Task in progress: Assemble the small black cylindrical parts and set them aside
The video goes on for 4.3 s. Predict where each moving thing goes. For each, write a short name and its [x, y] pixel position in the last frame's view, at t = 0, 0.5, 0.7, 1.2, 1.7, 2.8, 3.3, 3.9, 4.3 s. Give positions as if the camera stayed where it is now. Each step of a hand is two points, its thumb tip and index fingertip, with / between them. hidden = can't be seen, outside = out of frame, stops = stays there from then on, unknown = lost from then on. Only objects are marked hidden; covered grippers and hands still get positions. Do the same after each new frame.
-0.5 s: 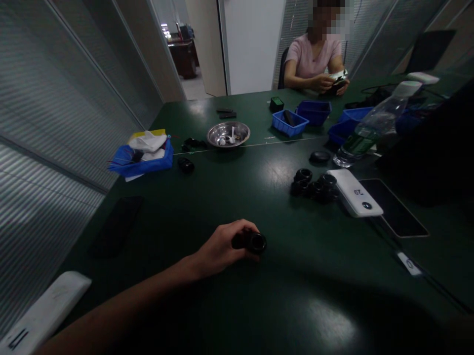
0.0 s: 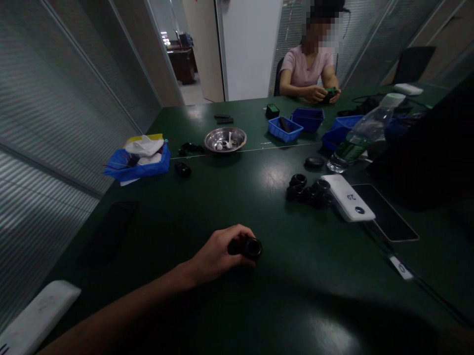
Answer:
left hand: [256, 265]/[255, 241] [257, 263]/[252, 241] [256, 261]/[250, 239] [251, 262]/[252, 230] [251, 261]/[253, 228] stops

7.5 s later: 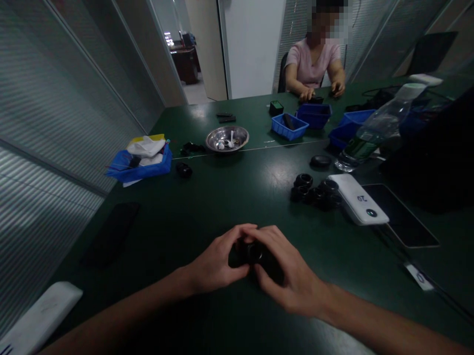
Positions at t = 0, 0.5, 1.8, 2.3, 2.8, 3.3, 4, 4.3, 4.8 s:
left hand: [250, 267]/[256, 230] [251, 268]/[255, 229] [250, 269]/[256, 226] [250, 262]/[249, 219] stops
right hand: [259, 268]/[245, 233] [257, 266]/[248, 233] [258, 271]/[245, 238] [254, 260]/[250, 227] [257, 260]/[249, 224] stops

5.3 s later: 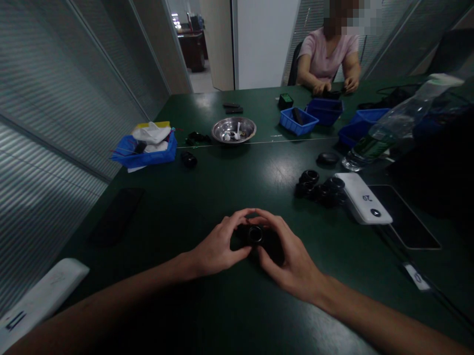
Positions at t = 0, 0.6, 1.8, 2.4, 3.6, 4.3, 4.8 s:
right hand: [260, 249]/[256, 213] [258, 249]/[255, 213] [262, 246]/[256, 210] [257, 251]/[256, 210] [260, 248]/[254, 212] [261, 249]/[253, 213] [270, 249]/[254, 213]

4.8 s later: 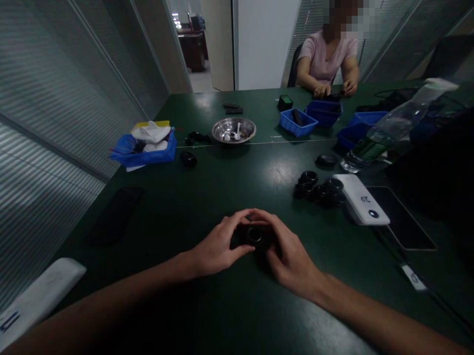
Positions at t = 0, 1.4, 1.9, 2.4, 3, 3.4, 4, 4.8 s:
left hand: [252, 247]/[253, 211] [252, 249]/[257, 226] [253, 248]/[255, 224] [253, 248]/[254, 225] [249, 246]/[258, 228] stops

